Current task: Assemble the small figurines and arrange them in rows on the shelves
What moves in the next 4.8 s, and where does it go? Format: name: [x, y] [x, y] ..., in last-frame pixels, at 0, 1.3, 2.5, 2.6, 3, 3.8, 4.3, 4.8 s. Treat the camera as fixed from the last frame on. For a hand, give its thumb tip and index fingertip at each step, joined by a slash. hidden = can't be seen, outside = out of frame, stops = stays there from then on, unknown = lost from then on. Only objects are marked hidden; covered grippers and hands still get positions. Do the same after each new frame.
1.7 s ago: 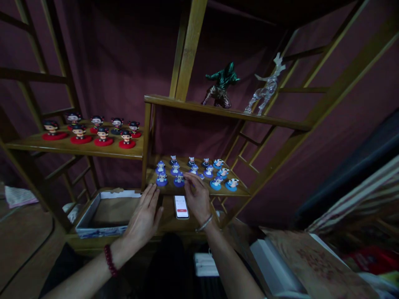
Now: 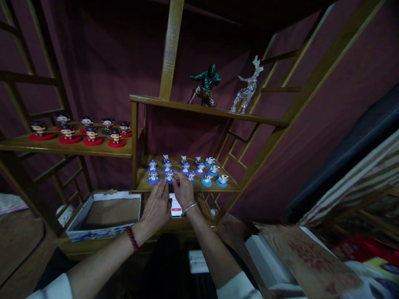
left hand: [168, 199]/[170, 184] [159, 203]/[169, 186] [174, 209]/[182, 195] [173, 209]/[182, 194] [173, 211]/[181, 198] [176, 213]/[178, 209] [181, 210]/[184, 204] [184, 209]/[187, 202]
right hand: [175, 180]/[171, 173] [168, 170]/[165, 163] [195, 173]/[199, 163] [193, 177]/[199, 167] [188, 182]/[196, 169] [187, 182]/[193, 170] [186, 183]/[190, 171] [195, 172]/[194, 162]

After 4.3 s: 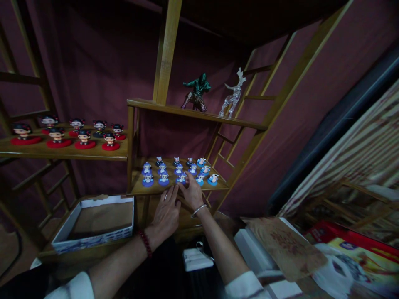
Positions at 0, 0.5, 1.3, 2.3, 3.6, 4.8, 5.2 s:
left hand: [176, 210]/[179, 204] [179, 208]/[182, 201] [180, 211]/[180, 205] [178, 208]/[179, 203] [179, 208]/[183, 204] [199, 207]/[203, 199] [198, 209]/[200, 198]
right hand: [180, 183]/[184, 171] [189, 173]/[188, 163] [180, 171]/[175, 166] [180, 159]/[178, 155] [203, 156]/[199, 152] [203, 187]/[203, 175] [207, 185]/[207, 171]

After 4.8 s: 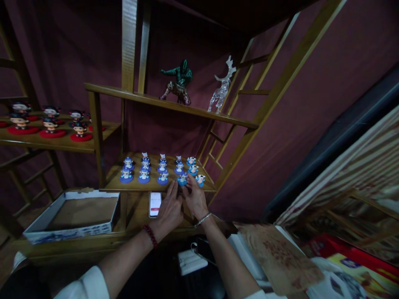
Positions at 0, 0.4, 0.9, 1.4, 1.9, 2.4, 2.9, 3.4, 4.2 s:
left hand: [177, 208]/[183, 200] [175, 209]/[180, 198] [179, 207]/[179, 198] [178, 204]/[176, 199] [176, 203]/[176, 196] [178, 204]/[180, 189] [180, 206]/[179, 194] [180, 205]/[179, 191] [178, 209]/[174, 201]
right hand: [184, 187]/[186, 173] [187, 185]/[189, 170] [183, 166]/[180, 160] [180, 168]/[176, 163] [178, 166]/[176, 161] [180, 159]/[177, 155] [180, 160]/[176, 157] [179, 159]/[175, 156] [195, 154]/[193, 150]

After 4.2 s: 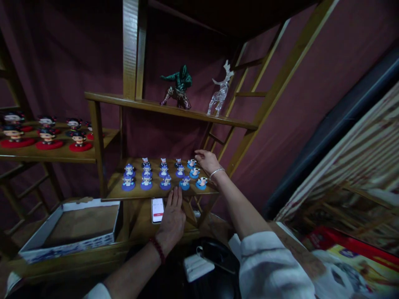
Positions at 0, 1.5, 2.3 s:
right hand: [196, 157]/[194, 153] [196, 186]/[204, 173] [198, 172]/[196, 166]

